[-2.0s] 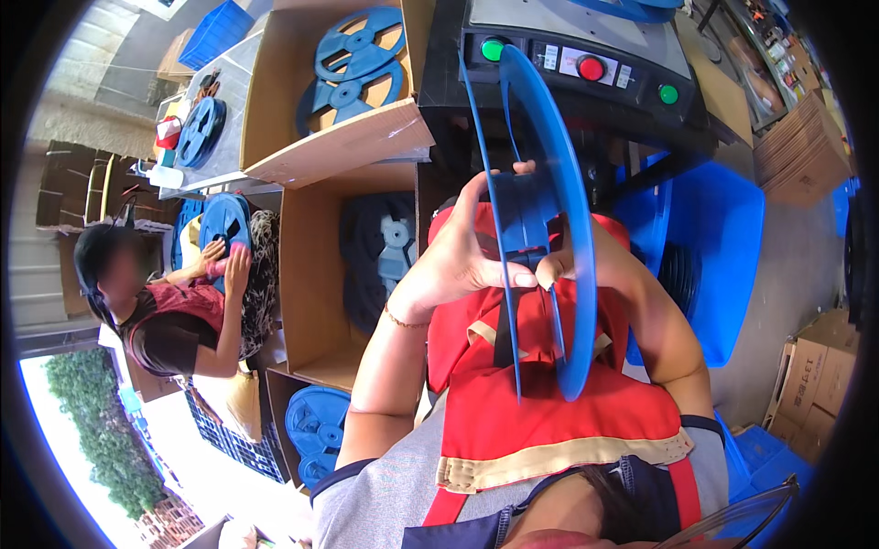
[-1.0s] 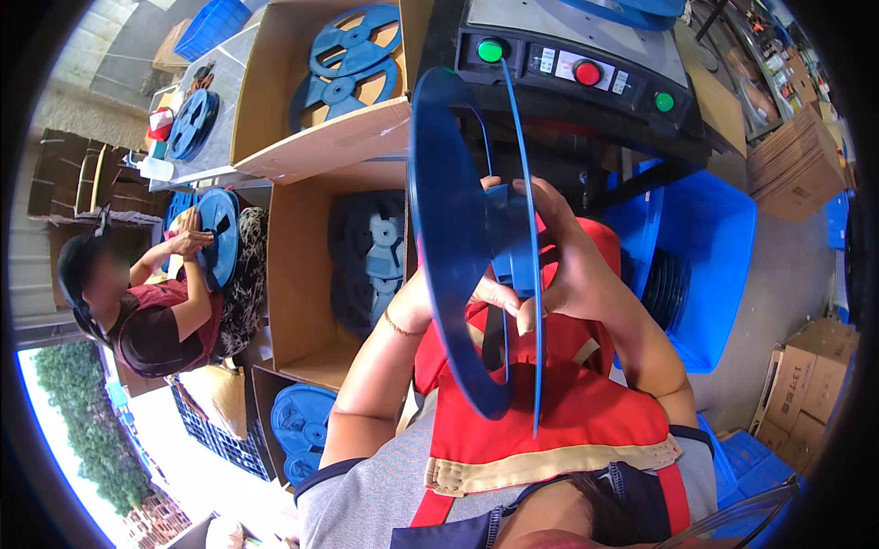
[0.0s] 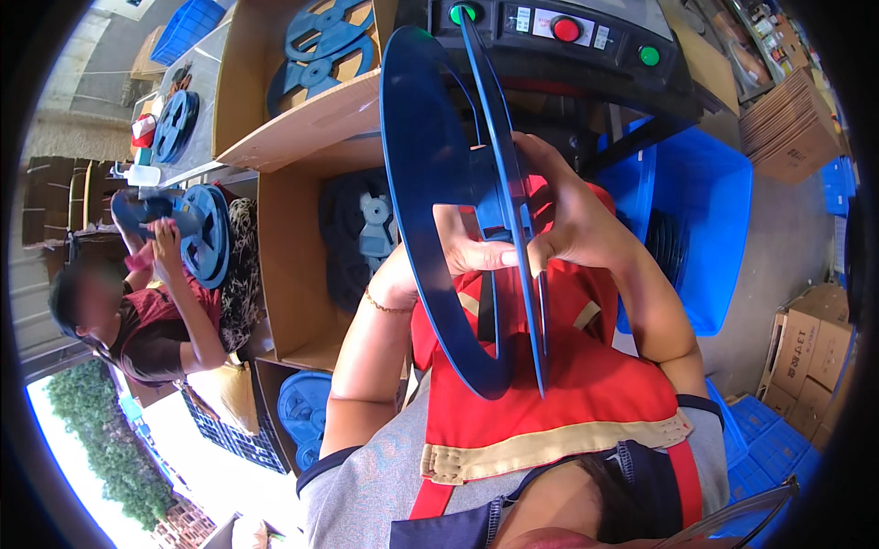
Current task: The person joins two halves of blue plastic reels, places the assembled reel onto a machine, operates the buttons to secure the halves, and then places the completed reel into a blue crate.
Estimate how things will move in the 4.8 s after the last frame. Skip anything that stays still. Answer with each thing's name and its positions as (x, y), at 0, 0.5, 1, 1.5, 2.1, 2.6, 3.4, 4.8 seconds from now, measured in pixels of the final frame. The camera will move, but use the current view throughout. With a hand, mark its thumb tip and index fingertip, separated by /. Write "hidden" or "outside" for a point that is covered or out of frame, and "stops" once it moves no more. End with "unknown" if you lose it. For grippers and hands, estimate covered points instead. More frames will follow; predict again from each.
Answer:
blue plastic reel: hidden hidden hidden hidden hidden hidden outside (451, 193)
blue plastic reel: (470, 199) (482, 197) (478, 198) (515, 193) (556, 191) (624, 195) (722, 189) outside
left hand: (528, 254)/(520, 196) (510, 259)/(509, 231) (523, 261)/(505, 171) (524, 290)/(494, 142) (550, 276)/(496, 136) (583, 246)/(552, 125) outside (429, 154)/(428, 141)
right hand: (518, 287)/(510, 132) (518, 276)/(511, 135) (505, 262)/(509, 136) (521, 291)/(513, 137) (543, 256)/(529, 129) (614, 233)/(614, 161) (733, 179)/(761, 159) outside

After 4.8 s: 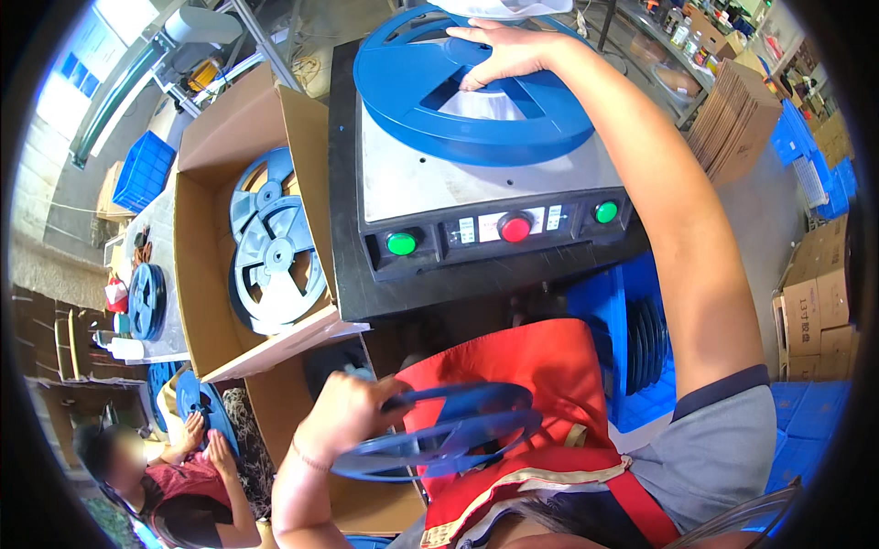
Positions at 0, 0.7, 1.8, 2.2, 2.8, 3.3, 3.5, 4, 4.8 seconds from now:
blue plastic reel: (437, 432) (469, 404) hidden hidden hidden hidden hidden hidden hidden
blue plastic reel: (470, 80) (492, 83) stops
blue plastic reel half: (279, 258) (279, 258) (279, 258) (285, 254) (209, 217) (447, 420) (444, 428) (350, 477) (357, 488)
blue plastic reel half: hidden hidden hidden hidden (225, 232) (453, 428) (451, 436) (496, 389) (444, 452)
left hand: (408, 409)/(404, 395) (421, 347)/(428, 323) (284, 343)/(280, 338) (348, 295)/(326, 288) (238, 294)/(233, 289) (496, 476)/(438, 449) (487, 437)/(394, 405) (378, 471)/(349, 452) (430, 519)/(357, 439)
right hand: (470, 94)/(453, 29) (531, 347)/(544, 270) (685, 321)/(694, 314) (643, 349)/(646, 344) (583, 344)/(583, 337) (526, 417)/(514, 419) (524, 450)/(513, 450) (620, 352)/(589, 358) (518, 505)/(530, 483)

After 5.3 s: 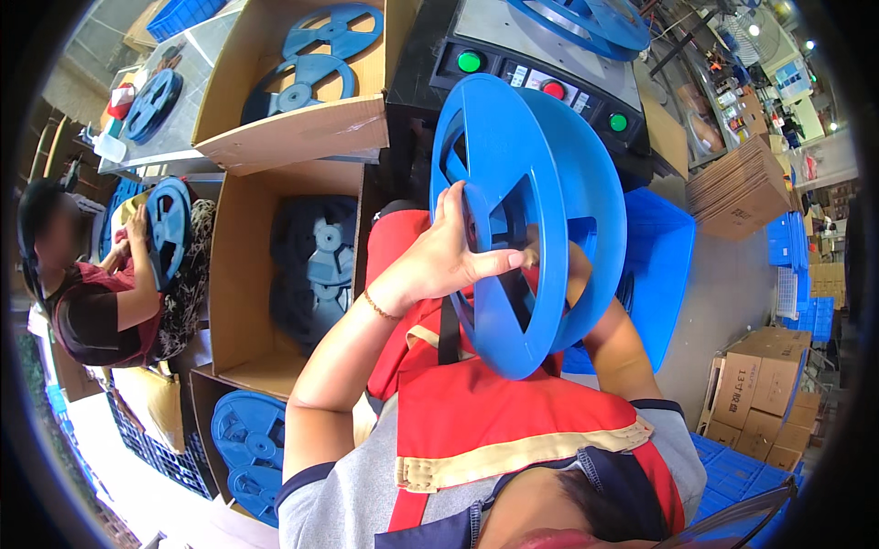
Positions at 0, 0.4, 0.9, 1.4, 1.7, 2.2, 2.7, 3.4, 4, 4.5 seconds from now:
blue plastic reel: (580, 19) (580, 19) (580, 19) (580, 19) (580, 19) (580, 19) (580, 19) (585, 81) (463, 238) (475, 195)
blue plastic reel half: (501, 226) (542, 233) (524, 231) (505, 230) (502, 229) (569, 228) (695, 227) (683, 206) (554, 15) (558, 11)
blue plastic reel half: (556, 220) (548, 223) (570, 235) (561, 239) (556, 236) (601, 231) (703, 226) (707, 219) outside outside
left hand: (518, 268)/(461, 187) (545, 281)/(481, 183) (532, 286)/(489, 181) (524, 280)/(486, 192) (525, 281)/(493, 185) (553, 290)/(530, 169) (524, 35)/(545, 4) (456, 45)/(486, 26) (415, 201)/(432, 180) (441, 115)/(458, 85)
right hand: (503, 295)/(499, 188) (511, 288)/(509, 195) (501, 277)/(504, 195) (508, 276)/(513, 187) (513, 279)/(505, 189) (549, 277)/(545, 204) (677, 243)/(723, 212) (690, 224)/(722, 203) (556, 14)/outside (637, 92)/(639, 83)

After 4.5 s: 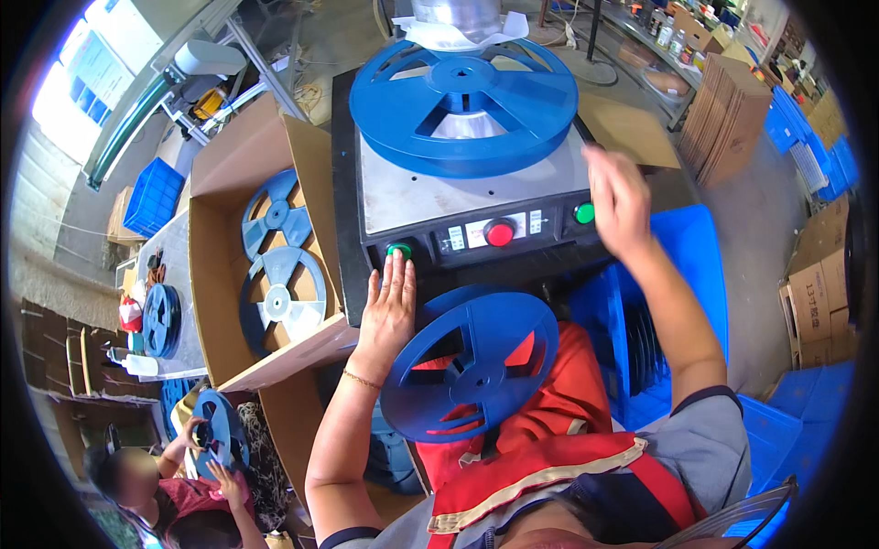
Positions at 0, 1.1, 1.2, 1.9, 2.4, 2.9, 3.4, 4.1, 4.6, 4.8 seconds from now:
blue plastic reel: (471, 365) (712, 319) (712, 317) hidden hidden hidden hidden hidden hidden hidden
blue plastic reel half: hidden (278, 275) (278, 275) (278, 275) (271, 273) (295, 262) (296, 242) (491, 436) (628, 379) (623, 383)
blue plastic reel half: hidden hidden hidden (273, 303) (273, 303) (286, 294) (243, 313) (480, 452) (463, 418) (465, 410)
left hand: (406, 297)/(405, 260) (504, 398)/(494, 371) (493, 384)/(480, 357) (489, 273)/(440, 242) (314, 241)/(304, 233) (344, 291)/(328, 282) (314, 340)/(308, 329) (486, 501)/(481, 473) (463, 445)/(437, 411) (473, 440)/(465, 381)
right hand: (589, 174)/(587, 157) (723, 344)/(735, 336) (720, 340)/(733, 331) (577, 233)/(608, 194) (604, 285)/(613, 260) (580, 324)/(583, 301) (517, 331)/(511, 312) (530, 465)/(510, 409) (620, 402)/(611, 342) (613, 413)/(603, 349)

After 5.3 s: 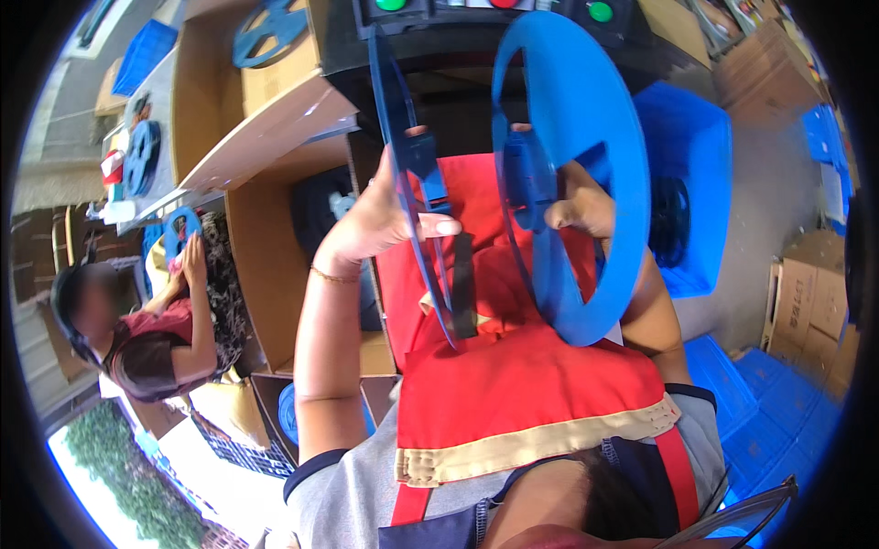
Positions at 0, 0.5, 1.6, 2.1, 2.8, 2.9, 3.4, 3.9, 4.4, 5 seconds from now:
blue plastic reel half: outside outside outside outside outside (420, 79) (428, 217) (430, 147) (430, 147) (485, 226)
blue plastic reel half: outside outside outside outside outside outside (419, 169) (423, 130) (423, 130) (481, 202)
blue plastic reel half: (566, 178) (468, 177) (604, 157) (723, 168) (747, 130) (733, 89) outside stops
blue plastic reel half: (416, 185) (402, 191) (561, 153) (715, 165) (712, 118) (697, 82) outside outside outside outside
left hand: (454, 231)/(418, 135) (464, 240)/(443, 149) (423, 194)/(382, 144) (403, 13)/outside outside (261, 25)/outside (368, 155)/(380, 106) (402, 60)/(409, 26) (404, 58)/(407, 23) (573, 164)/(566, 122)
right hand: (543, 231)/(525, 130) (467, 236)/(453, 122) (588, 185)/(622, 116) (724, 178)/(695, 137) (719, 137)/(751, 115) (704, 95)/(738, 63) outside outside (565, 66)/(594, 31) (606, 208)/(631, 172)

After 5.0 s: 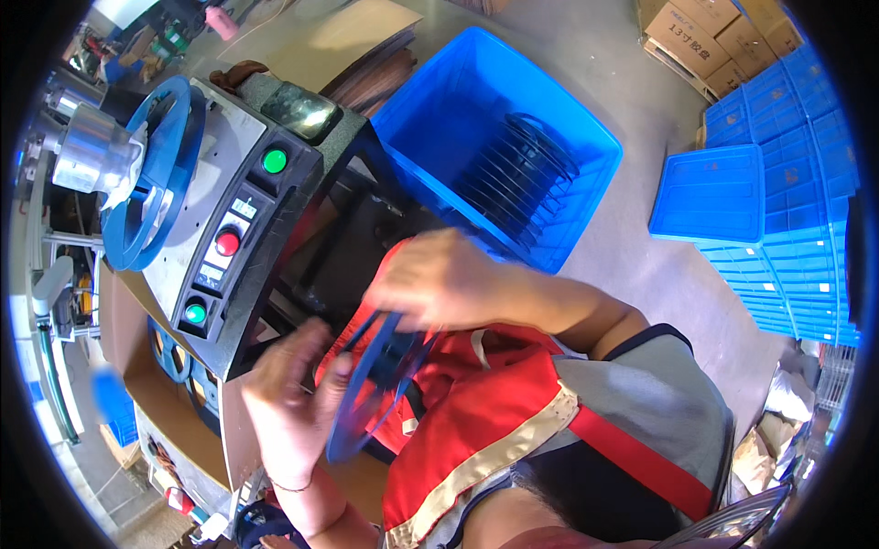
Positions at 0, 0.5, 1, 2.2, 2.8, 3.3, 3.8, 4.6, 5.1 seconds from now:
blue plastic reel half: (382, 384) (561, 102) hidden hidden hidden hidden hidden hidden hidden
blue plastic reel half: (364, 373) (565, 93) hidden hidden hidden hidden hidden hidden hidden
blue plastic reel half: (170, 337) (170, 337) (170, 337) (210, 378) (245, 435) (318, 405) (450, 158) (463, 321) (406, 278)
blue plastic reel half: (194, 405) (194, 405) (194, 405) (221, 393) (254, 434) (320, 406) (291, 438) (376, 402) (312, 412)
left hand: (340, 356)/(311, 334) (381, 406)/(365, 398) (220, 424)/(219, 421) (240, 352)/(211, 349) (353, 438)/(316, 422) (341, 481)/(343, 466) (322, 506)/(323, 492) (375, 423)/(386, 392) (335, 430)/(292, 384)
right hand: (412, 316)/(388, 288) (584, 110)/(598, 97) (450, 219)/(443, 206) (423, 261)/(422, 256) (259, 352)/(262, 360) (356, 298)/(353, 304) (462, 88)/(438, 97) (489, 334)/(438, 292) (432, 320)/(392, 252)

